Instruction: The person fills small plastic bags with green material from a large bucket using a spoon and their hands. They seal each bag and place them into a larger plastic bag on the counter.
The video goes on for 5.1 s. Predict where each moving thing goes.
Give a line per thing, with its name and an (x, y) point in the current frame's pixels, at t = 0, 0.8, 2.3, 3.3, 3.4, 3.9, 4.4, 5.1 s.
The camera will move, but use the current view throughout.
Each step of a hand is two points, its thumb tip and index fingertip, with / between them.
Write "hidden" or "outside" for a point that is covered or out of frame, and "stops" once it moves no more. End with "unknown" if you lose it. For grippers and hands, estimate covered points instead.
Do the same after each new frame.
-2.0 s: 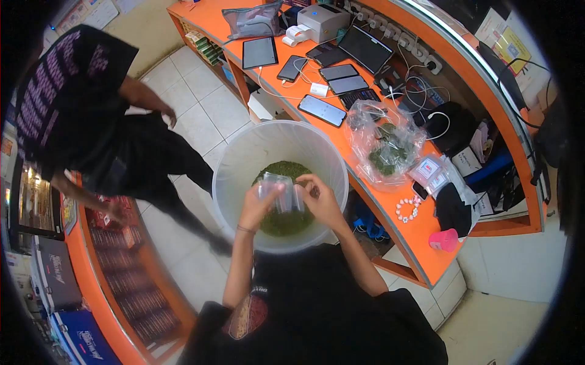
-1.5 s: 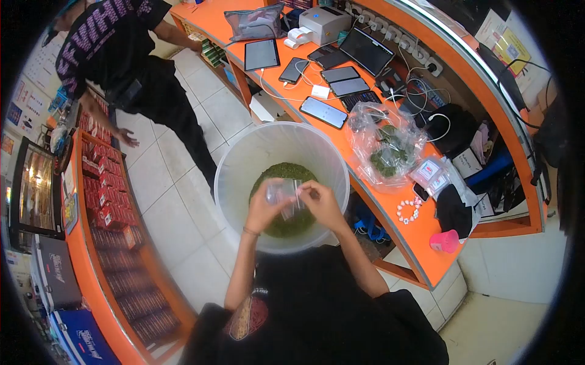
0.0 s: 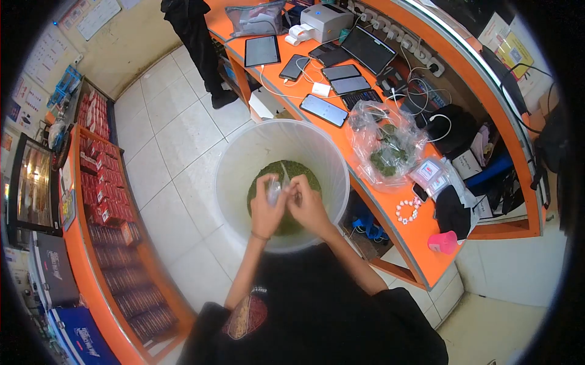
black long-handled spoon: (298, 197) (303, 196) (257, 184) (262, 196) (267, 193) (306, 173) (276, 196) (307, 180)
small clear zip bag: (284, 180) (290, 181) (208, 187) (210, 187) (211, 186) (228, 190) (258, 182) (270, 184)
bunch of empty clear zip bags: (272, 193) (276, 197) (208, 201) (209, 201) (210, 200) (223, 196) (252, 188) (261, 190)
left hand: (283, 183)/(274, 176) (291, 191)/(285, 183) (218, 184)/(201, 176) (222, 183)/(200, 173) (223, 183)/(199, 173) (243, 182)/(218, 167) (273, 187)/(244, 157) (280, 191)/(255, 158)
right hand: (287, 192)/(295, 182) (292, 191)/(297, 176) (248, 163)/(248, 165) (260, 187)/(260, 190) (267, 182)/(267, 186) (317, 162)/(311, 164) (286, 207)/(280, 201) (303, 197)/(286, 185)

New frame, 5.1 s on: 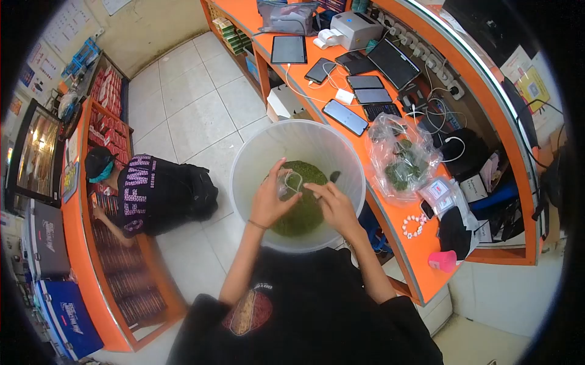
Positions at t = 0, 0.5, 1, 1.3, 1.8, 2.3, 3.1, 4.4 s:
black long-handled spoon: (329, 183) (330, 183) (324, 190) (313, 184) (311, 183) (324, 198) (329, 197) (327, 182)
small clear zip bag: (292, 182) (301, 182) (297, 189) (296, 191) (296, 195) (284, 165) hidden hidden
bunch of empty clear zip bags: (282, 188) (282, 189) (275, 187) (275, 188) (278, 190) (264, 166) (298, 195) (284, 194)
left hand: (300, 191)/(280, 155) (296, 186)/(294, 181) (290, 178)/(292, 178) (290, 178)/(291, 178) (296, 184)/(296, 184) (283, 155)/(279, 154) (311, 184)/(314, 170) (302, 180)/(305, 180)
right hand: (322, 200)/(309, 186) (308, 182)/(311, 176) (308, 186)/(309, 188) (306, 188)/(308, 186) (305, 188)/(308, 185) (317, 195)/(323, 194) (313, 189)/(312, 185) (313, 195)/(317, 185)

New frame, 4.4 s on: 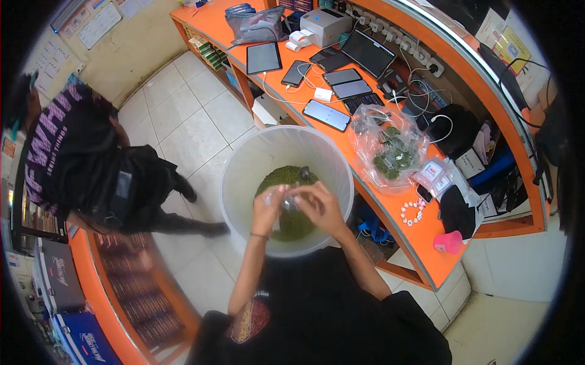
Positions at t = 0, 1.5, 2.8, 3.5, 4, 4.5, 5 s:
black long-handled spoon: (309, 183) (313, 199) (293, 180) (283, 198) (278, 207) (300, 174) (264, 202)
small clear zip bag: (290, 202) (294, 194) (270, 189) (232, 172) (228, 172) (225, 173) (222, 172)
bunch of empty clear zip bags: (271, 202) (285, 203) (251, 178) (223, 184) (220, 182) stops
left hand: (285, 185)/(290, 185) (297, 195)/(294, 194) (278, 196)/(265, 170) (245, 178)/(225, 159) (241, 176)/(219, 156) (238, 175)/(217, 155) (235, 173)/(214, 156)
right hand: (298, 199)/(300, 188) (300, 197)/(304, 199) (283, 179)/(284, 179) (256, 198)/(252, 196) (279, 193)/(278, 199) (295, 176)/(298, 177) (260, 194)/(264, 200)

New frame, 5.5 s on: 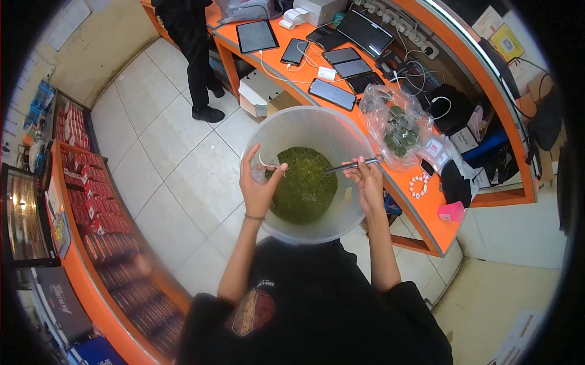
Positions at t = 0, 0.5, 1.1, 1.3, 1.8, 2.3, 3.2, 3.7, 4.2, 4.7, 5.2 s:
black long-handled spoon: (347, 167) (320, 180) (337, 166) (330, 155) (325, 186) (329, 184) (333, 185) (330, 182) (334, 191) (328, 203) (333, 191)
small clear zip bag: (266, 164) (291, 176) (301, 178) (312, 176) (295, 170) (305, 180) (308, 179) (311, 191) (306, 185) hidden hidden
bunch of empty clear zip bags: (258, 173) (283, 180) (291, 180) (288, 182) (281, 180) (283, 181) (274, 181) (284, 183) (275, 179) (358, 138) (303, 181)
left hand: (283, 165)/(255, 143) (305, 182)/(282, 146) (308, 187)/(291, 147) (307, 186)/(294, 151) (299, 173)/(300, 172) (297, 173)/(292, 187) (294, 169)/(294, 165) (302, 174)/(302, 172) (293, 168)/(291, 167) (374, 142)/(370, 118) (317, 169)/(323, 160)
right hand: (359, 155)/(351, 159) (333, 186)/(336, 180) (325, 191)/(315, 177) (322, 180)/(311, 169) (308, 182)/(309, 187) (313, 170)/(312, 181) (322, 178)/(322, 177) (323, 186)/(325, 186) (324, 196)/(327, 194) (321, 201)/(322, 199) (315, 183)/(312, 184)

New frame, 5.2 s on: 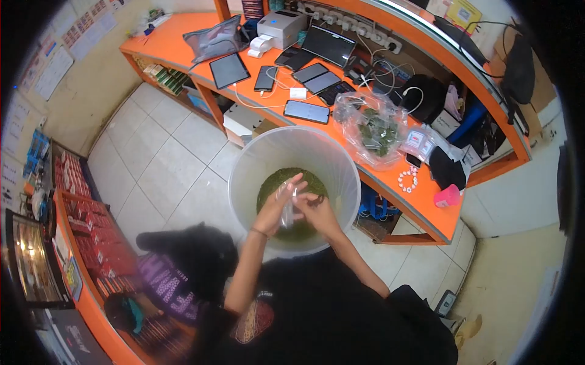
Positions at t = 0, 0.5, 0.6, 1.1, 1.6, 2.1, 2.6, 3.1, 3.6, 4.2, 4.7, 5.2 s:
black long-handled spoon: (314, 201) (326, 201) (328, 200) (331, 199) (317, 205) (308, 205) (307, 200) (314, 194) (300, 171) (301, 178) (302, 184) (289, 198)
small clear zip bag: (290, 208) (304, 193) (305, 185) (307, 184) (296, 192) (294, 192) (278, 188) (288, 200) (261, 190) (247, 187) (242, 186) (247, 186)
bunch of empty clear zip bags: (283, 196) (282, 202) (283, 203) (280, 204) (282, 206) (281, 209) (275, 204) (280, 208) (256, 201) (242, 198) (237, 197) (242, 198)
left hand: (293, 182)/(299, 174) (297, 195)/(298, 193) (299, 197)/(299, 192) (296, 197)/(293, 197) (299, 203)/(294, 201) (292, 199)/(284, 202) (289, 197)/(281, 197) (297, 209)/(289, 181) (273, 194)/(255, 174) (260, 187)/(237, 170) (259, 186)/(229, 170) (262, 186)/(235, 170)
right hand: (296, 196)/(293, 198) (311, 188)/(308, 192) (312, 188)/(310, 193) (315, 185)/(314, 189) (304, 198)/(302, 202) (296, 203)/(302, 192) (295, 197)/(301, 182) (299, 193)/(301, 180) (288, 169)/(286, 168) (260, 209)/(268, 215) (309, 160)/(303, 173) (282, 186)/(287, 197)

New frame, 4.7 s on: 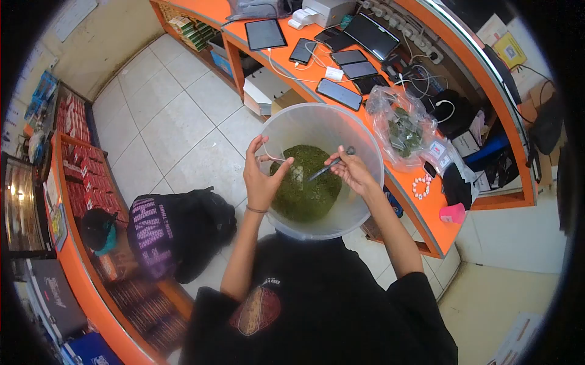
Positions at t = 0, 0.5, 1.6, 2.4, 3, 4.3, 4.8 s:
black long-handled spoon: (329, 166) (311, 177) (352, 164) (318, 175) (311, 184) (327, 181) (328, 164)
small clear zip bag: (271, 155) (277, 156) (290, 164) (291, 167) (287, 163) (285, 161) (303, 179)
bunch of empty clear zip bags: (263, 165) (269, 168) (283, 170) (284, 173) (280, 171) (278, 169) (286, 182)
left hand: (290, 158)/(261, 134) (294, 159)/(267, 136) (302, 170)/(280, 139) (301, 175)/(282, 136) (301, 169)/(276, 134) (294, 166)/(280, 138) (303, 181)/(304, 161)
right hand: (342, 143)/(332, 155) (308, 163)/(308, 175) (367, 162)/(354, 162) (343, 190)/(331, 186) (303, 180)/(299, 194) (322, 202)/(318, 192) (312, 185)/(311, 178)

